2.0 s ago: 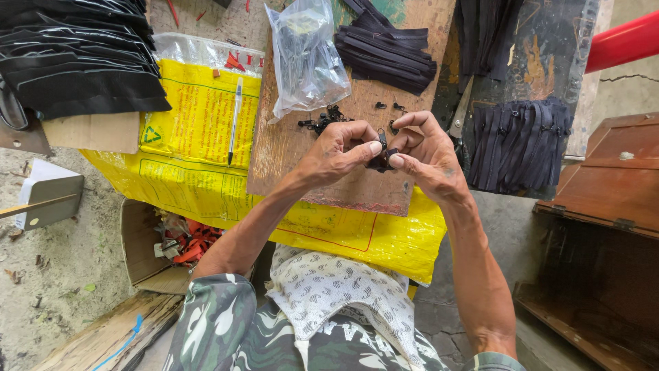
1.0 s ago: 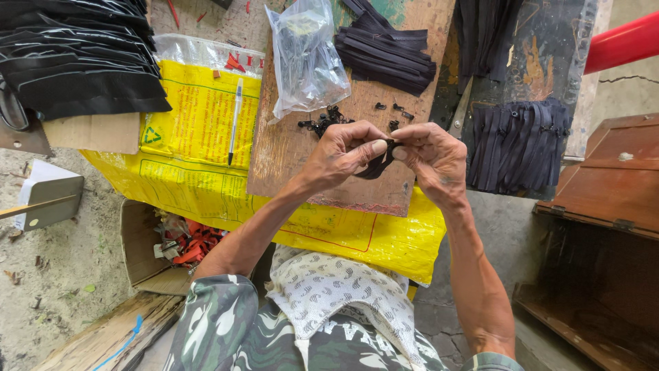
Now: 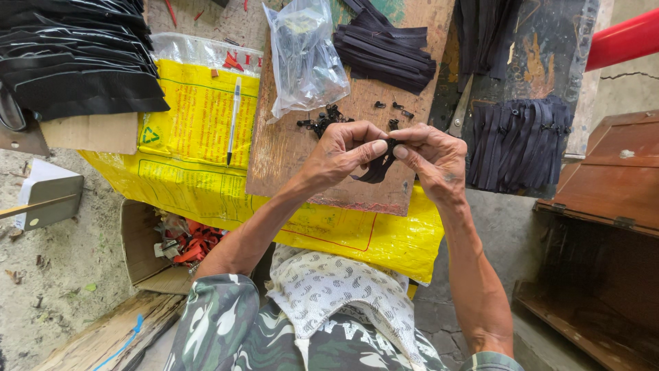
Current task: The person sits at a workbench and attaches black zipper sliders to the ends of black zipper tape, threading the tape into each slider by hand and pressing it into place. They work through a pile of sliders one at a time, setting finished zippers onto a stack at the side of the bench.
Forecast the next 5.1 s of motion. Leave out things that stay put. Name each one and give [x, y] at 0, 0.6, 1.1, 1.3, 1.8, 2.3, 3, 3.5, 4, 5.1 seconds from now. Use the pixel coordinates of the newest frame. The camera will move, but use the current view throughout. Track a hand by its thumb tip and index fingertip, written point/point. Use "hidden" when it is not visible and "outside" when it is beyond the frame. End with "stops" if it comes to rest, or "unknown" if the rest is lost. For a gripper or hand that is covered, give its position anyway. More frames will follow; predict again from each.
black zipper tape: [379, 167] [381, 167] [381, 167] [383, 167] [383, 166] [385, 165] [377, 164] [381, 150] [385, 152] hidden
left hand: [382, 146]/[387, 146] [383, 145]/[385, 147] [385, 146]/[384, 151] [384, 146]/[385, 148] [385, 145]/[385, 147] [385, 144]/[385, 149] [382, 134]/[384, 139] [380, 122]/[379, 132] [381, 124]/[381, 127] [359, 127]/[357, 141]
right hand: [394, 152]/[395, 135] [396, 151]/[398, 135] [393, 146]/[396, 141] [397, 149]/[401, 140] [396, 145]/[401, 140] [396, 142]/[400, 143] [384, 149]/[390, 139] [390, 145]/[392, 141] [385, 162]/[399, 138] [420, 65]/[418, 57]

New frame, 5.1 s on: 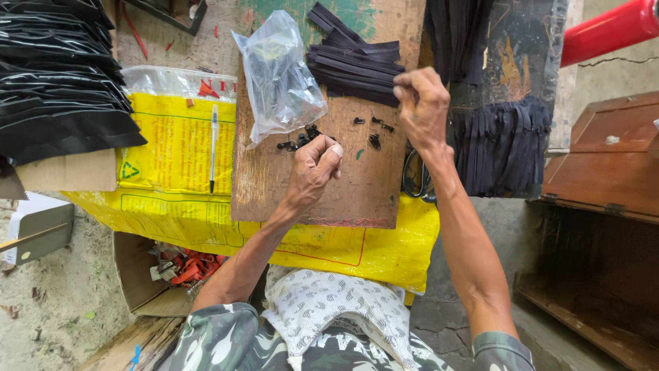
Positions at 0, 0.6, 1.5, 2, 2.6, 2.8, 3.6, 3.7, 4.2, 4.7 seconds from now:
black zipper tape: [369, 68] [373, 51] [368, 161] [366, 176] [367, 174] [364, 168] [316, 177] [311, 178] [316, 178] [325, 177]
left hand: [340, 146]/[339, 159] [338, 146]/[341, 156] [375, 167]/[383, 163] [366, 158]/[367, 151] [365, 157]/[362, 156] [366, 170]/[364, 161] [316, 158]/[313, 171] [307, 157]/[307, 167] [316, 160]/[318, 160] [328, 159]/[331, 160]
right hand: [395, 80]/[392, 73] [394, 28]/[397, 28] [382, 150]/[380, 135] [375, 158]/[375, 151] [378, 147]/[374, 146] [381, 151]/[376, 151] [384, 134]/[376, 128] [384, 134]/[378, 127] [347, 140]/[329, 131] [360, 144]/[352, 138]

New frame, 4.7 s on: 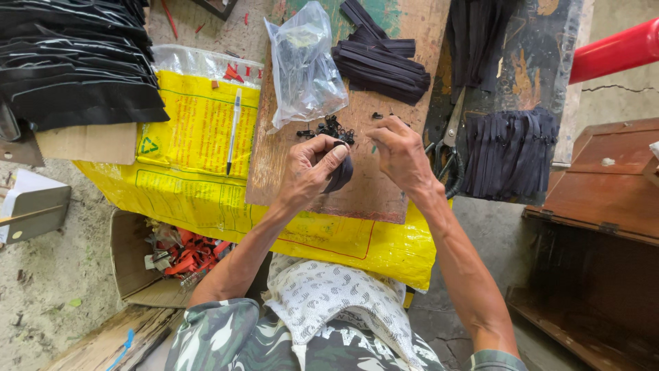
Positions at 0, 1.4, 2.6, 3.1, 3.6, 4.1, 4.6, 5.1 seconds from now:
black zipper tape: [340, 169] [369, 179] [375, 170] [375, 162] [378, 171] stops
black zipper slider: [369, 136] [386, 154] [388, 139] [377, 137] [379, 147] [380, 152] [382, 151] [389, 152]
left hand: [345, 151]/[347, 152] [379, 157]/[382, 161] [378, 151]/[380, 152] [374, 145]/[375, 149] [375, 156]/[376, 160] [376, 162]/[373, 165] [377, 163]/[377, 164] [380, 156]/[385, 158]
right hand: [375, 140]/[369, 134] [393, 156]/[392, 148] [390, 152]/[392, 142] [387, 149]/[391, 130] [394, 167]/[398, 139] [390, 170]/[395, 141] [392, 169]/[387, 139] [392, 163]/[395, 146]

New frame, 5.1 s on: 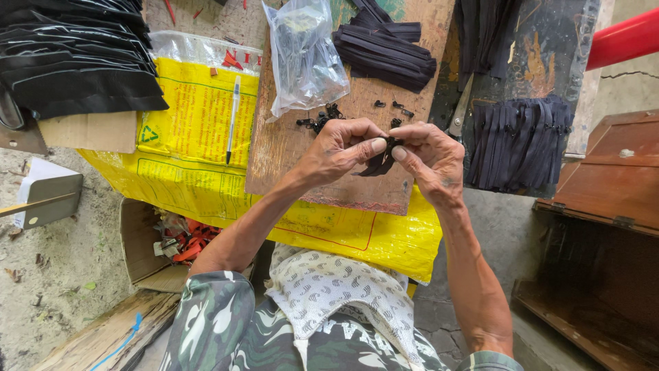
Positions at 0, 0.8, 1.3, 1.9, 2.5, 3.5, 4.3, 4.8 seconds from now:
black zipper tape: [379, 164] [380, 165] [383, 164] [380, 163] [380, 161] [383, 160] [385, 158] [375, 144]
left hand: [381, 145]/[387, 148] [382, 147]/[387, 149] [387, 148]/[388, 151] [383, 146]/[387, 146] [383, 144]/[389, 144] [384, 141]/[386, 144] [385, 137]/[388, 140] [377, 121]/[377, 129]
right hand: [393, 153]/[396, 135] [395, 155]/[395, 139] [397, 149]/[398, 147] [395, 152]/[399, 133] [395, 150]/[395, 135] [395, 146]/[402, 135] [400, 141]/[420, 130] [379, 148]/[394, 142]

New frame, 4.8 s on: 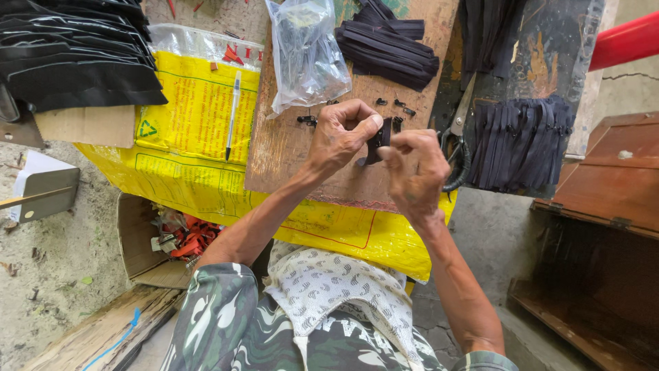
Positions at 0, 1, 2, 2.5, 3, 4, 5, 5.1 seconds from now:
black zipper tape: hidden hidden [396, 57] [393, 43] [400, 62] [394, 145] [384, 156] [383, 155]
left hand: [379, 120]/[378, 128] [375, 106]/[376, 115] [359, 124]/[362, 119] [360, 128]/[363, 121] [380, 119]/[372, 90] [392, 140]/[395, 126] [385, 133]/[383, 131] [385, 139]/[384, 133]
right hand: [381, 147]/[395, 142] [378, 155]/[390, 125] [463, 107]/[466, 103] [422, 39]/[423, 36] [432, 74]/[434, 59] [401, 137]/[408, 124] [404, 123]/[399, 122] [402, 124]/[398, 122]

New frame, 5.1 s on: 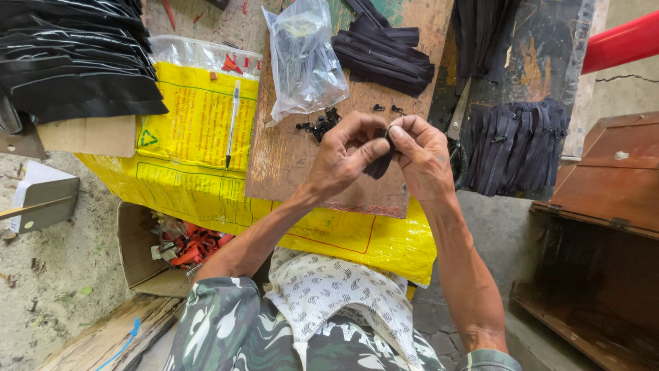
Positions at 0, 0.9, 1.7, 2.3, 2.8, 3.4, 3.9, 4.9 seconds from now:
black zipper tape: [380, 161] [332, 144] [352, 161] [369, 173] [369, 176] [371, 164] [378, 165] [377, 171]
black zipper slider: hidden [351, 130] [392, 139] [393, 141] [392, 146] [387, 128] [384, 139] [387, 144]
left hand: [381, 145]/[381, 139] [332, 127]/[328, 126] [357, 136]/[359, 138] [381, 146]/[385, 148] [383, 150]/[388, 153] [378, 136]/[381, 139] [378, 146]/[377, 150] [381, 153]/[379, 153]
right hand: [398, 130]/[394, 128] [353, 135]/[357, 129] [392, 143]/[393, 135] [404, 140]/[403, 130] [396, 148]/[396, 139] [398, 135]/[397, 114] [396, 157]/[402, 122] [393, 161]/[399, 124]

